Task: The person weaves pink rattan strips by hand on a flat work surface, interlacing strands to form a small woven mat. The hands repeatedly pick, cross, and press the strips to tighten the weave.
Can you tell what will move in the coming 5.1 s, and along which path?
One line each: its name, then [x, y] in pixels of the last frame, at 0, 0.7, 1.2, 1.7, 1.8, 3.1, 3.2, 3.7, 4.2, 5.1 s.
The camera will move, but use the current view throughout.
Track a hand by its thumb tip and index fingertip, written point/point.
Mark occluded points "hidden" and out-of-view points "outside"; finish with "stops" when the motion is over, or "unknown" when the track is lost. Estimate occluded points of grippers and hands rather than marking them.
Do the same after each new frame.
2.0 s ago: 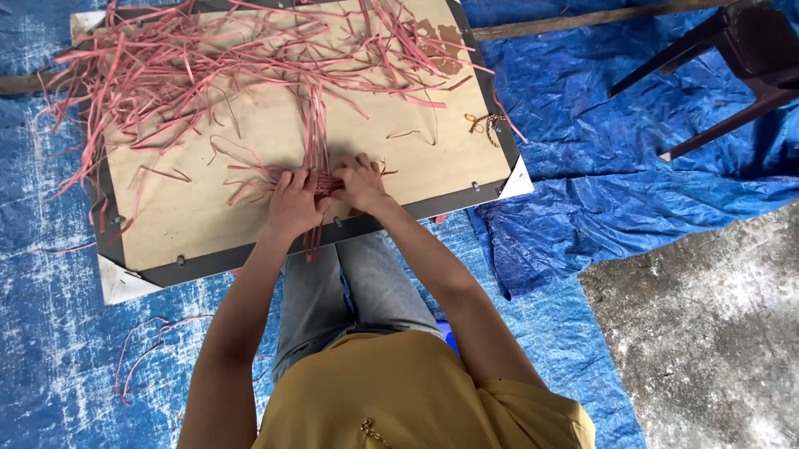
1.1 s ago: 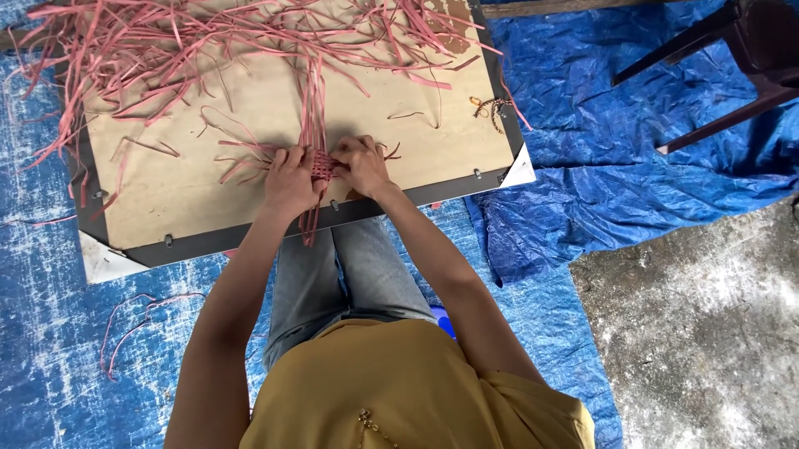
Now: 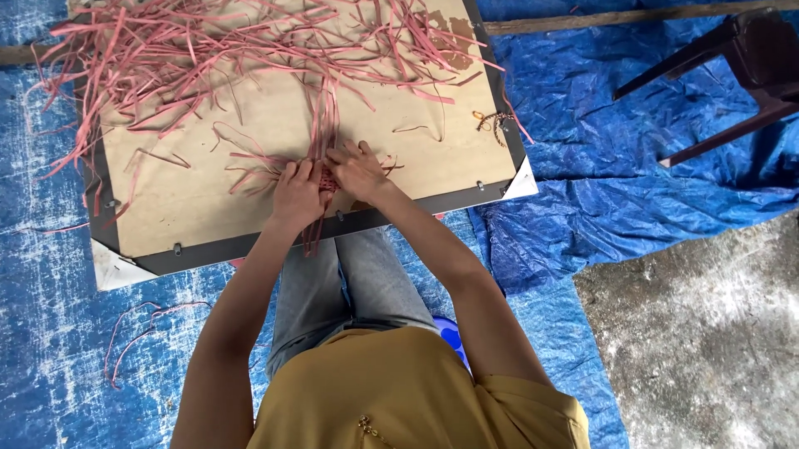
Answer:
left hand: [333, 196]/[319, 163] [333, 195]/[321, 163] [334, 195]/[321, 163] [337, 194]/[321, 163] [335, 193]/[320, 163] [282, 196]/[280, 197] [291, 192]/[287, 189] [299, 161]/[301, 164] [303, 153]/[310, 153] [310, 151]/[315, 149]
right hand: [334, 169]/[328, 164] [329, 147]/[321, 147] [327, 157]/[323, 161] [318, 153]/[320, 155] [325, 154]/[326, 156] [328, 190]/[337, 175] [330, 190]/[338, 174] [330, 190]/[336, 171] [330, 186]/[324, 164] [330, 186]/[326, 164]

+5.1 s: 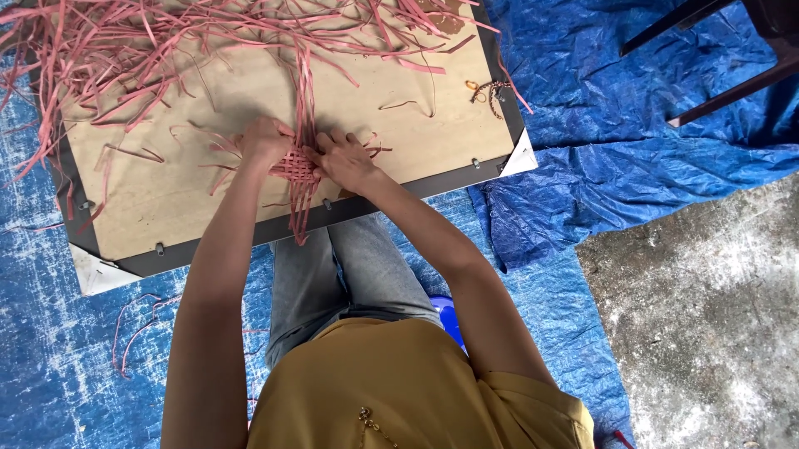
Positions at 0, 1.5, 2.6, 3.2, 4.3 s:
left hand: [289, 137]/[295, 135] [296, 132]/[295, 138] [279, 148]/[286, 147] [277, 154]/[282, 157] [301, 173]/[297, 159]

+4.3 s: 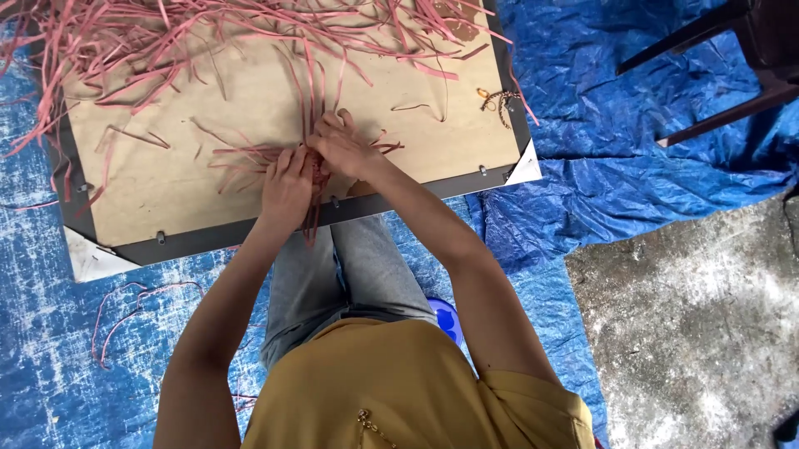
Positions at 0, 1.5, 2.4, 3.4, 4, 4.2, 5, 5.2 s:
left hand: [313, 169]/[310, 154] [304, 166]/[308, 157] [298, 171]/[303, 158] [304, 172]/[309, 153] [302, 166]/[303, 147] [302, 159]/[305, 149] [296, 167]/[299, 157] [295, 170]/[298, 163]
right hand: [320, 168]/[320, 149] [319, 130]/[321, 133] [303, 127]/[311, 137] [310, 134]/[317, 143] [311, 144]/[325, 148] [323, 141]/[331, 150] [334, 145]/[337, 149] [336, 145]/[329, 154]

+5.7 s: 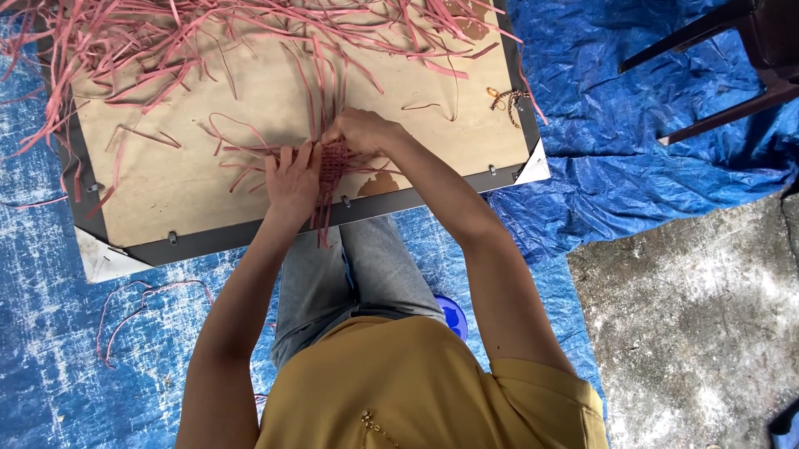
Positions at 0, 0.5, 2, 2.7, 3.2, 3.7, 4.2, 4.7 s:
left hand: [311, 157]/[317, 148] [309, 150]/[316, 147] [316, 170]/[317, 153] [316, 169]/[316, 164] [314, 168]/[312, 172] [314, 147]/[313, 149] [316, 149]/[320, 149] [315, 172]/[325, 146]
right hand: [346, 142]/[327, 151] [345, 139]/[323, 146] [331, 105]/[322, 108] [356, 144]/[348, 139] [340, 139]/[332, 143] [340, 136]/[344, 150] [350, 137]/[347, 139] [346, 120]/[345, 126]

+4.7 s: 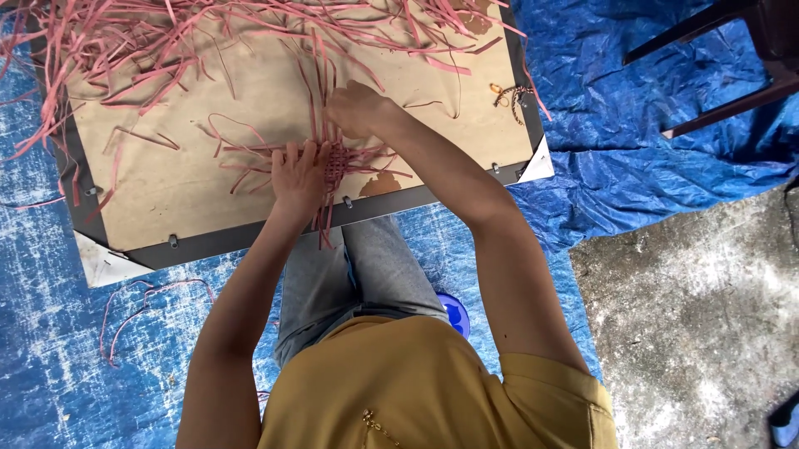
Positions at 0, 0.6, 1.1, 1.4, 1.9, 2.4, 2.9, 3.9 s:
right hand: [348, 118]/[347, 125] [349, 127]/[343, 123] [367, 146]/[359, 140] [354, 149]/[343, 149] [340, 136]/[347, 141] [344, 133]/[342, 126] [343, 138]/[344, 141] [362, 143]/[361, 141]

